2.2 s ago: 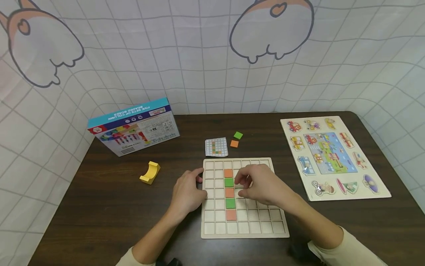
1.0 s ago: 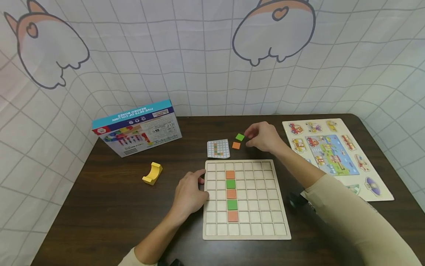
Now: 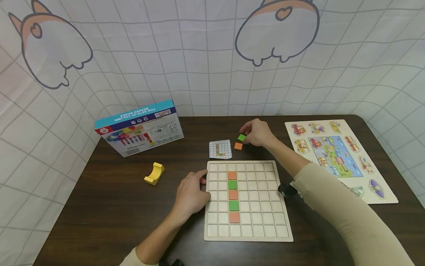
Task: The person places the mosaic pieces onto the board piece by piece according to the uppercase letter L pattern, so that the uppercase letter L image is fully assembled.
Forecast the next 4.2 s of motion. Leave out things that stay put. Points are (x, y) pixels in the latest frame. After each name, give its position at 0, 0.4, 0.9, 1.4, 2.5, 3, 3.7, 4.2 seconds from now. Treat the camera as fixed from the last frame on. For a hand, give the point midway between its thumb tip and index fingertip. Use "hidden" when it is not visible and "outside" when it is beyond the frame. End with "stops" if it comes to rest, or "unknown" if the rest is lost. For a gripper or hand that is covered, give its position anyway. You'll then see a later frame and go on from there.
green square mosaic tile: (242, 137) (241, 137) (242, 138) (244, 137) (250, 140) (251, 143) (252, 147) (253, 152)
right hand: (241, 138) (240, 138) (240, 138) (241, 137) (248, 140) (249, 143) (250, 146) (251, 151)

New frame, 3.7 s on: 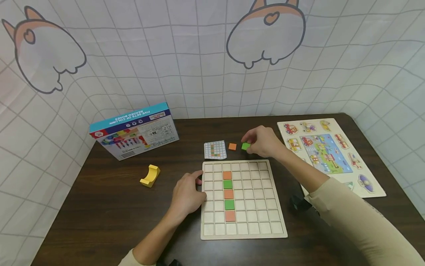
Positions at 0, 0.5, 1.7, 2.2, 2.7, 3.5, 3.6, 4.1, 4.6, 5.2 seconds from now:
green square mosaic tile: (246, 146) (247, 152) (248, 171) (245, 181) (244, 188) (243, 198) (243, 200) (242, 206) (242, 211) (242, 214)
right hand: (244, 146) (245, 151) (246, 171) (243, 181) (242, 188) (242, 198) (242, 199) (241, 205) (241, 209) (241, 211)

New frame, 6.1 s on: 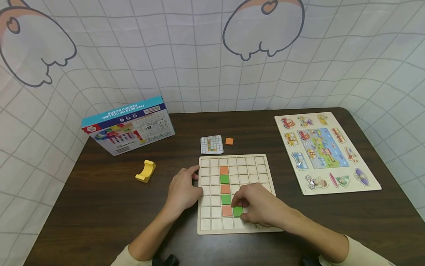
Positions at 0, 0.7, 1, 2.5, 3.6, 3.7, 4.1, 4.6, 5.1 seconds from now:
right hand: (237, 209) (237, 208) (237, 208) (237, 207) (239, 177) (239, 172) (238, 159) (235, 147) (231, 143)

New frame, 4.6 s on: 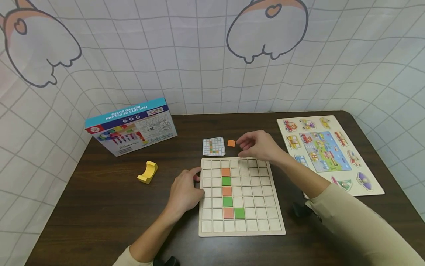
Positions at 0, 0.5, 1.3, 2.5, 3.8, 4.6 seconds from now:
orange square mosaic tile: (231, 143) (231, 143) (231, 143) (231, 143) (237, 146) (242, 149)

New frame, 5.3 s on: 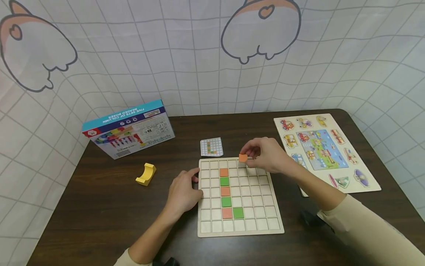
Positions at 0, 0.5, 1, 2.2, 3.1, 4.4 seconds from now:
orange square mosaic tile: (243, 158) (244, 165) (244, 172) (246, 196) (249, 209) (249, 212)
right hand: (243, 158) (244, 165) (245, 171) (245, 195) (249, 206) (249, 211)

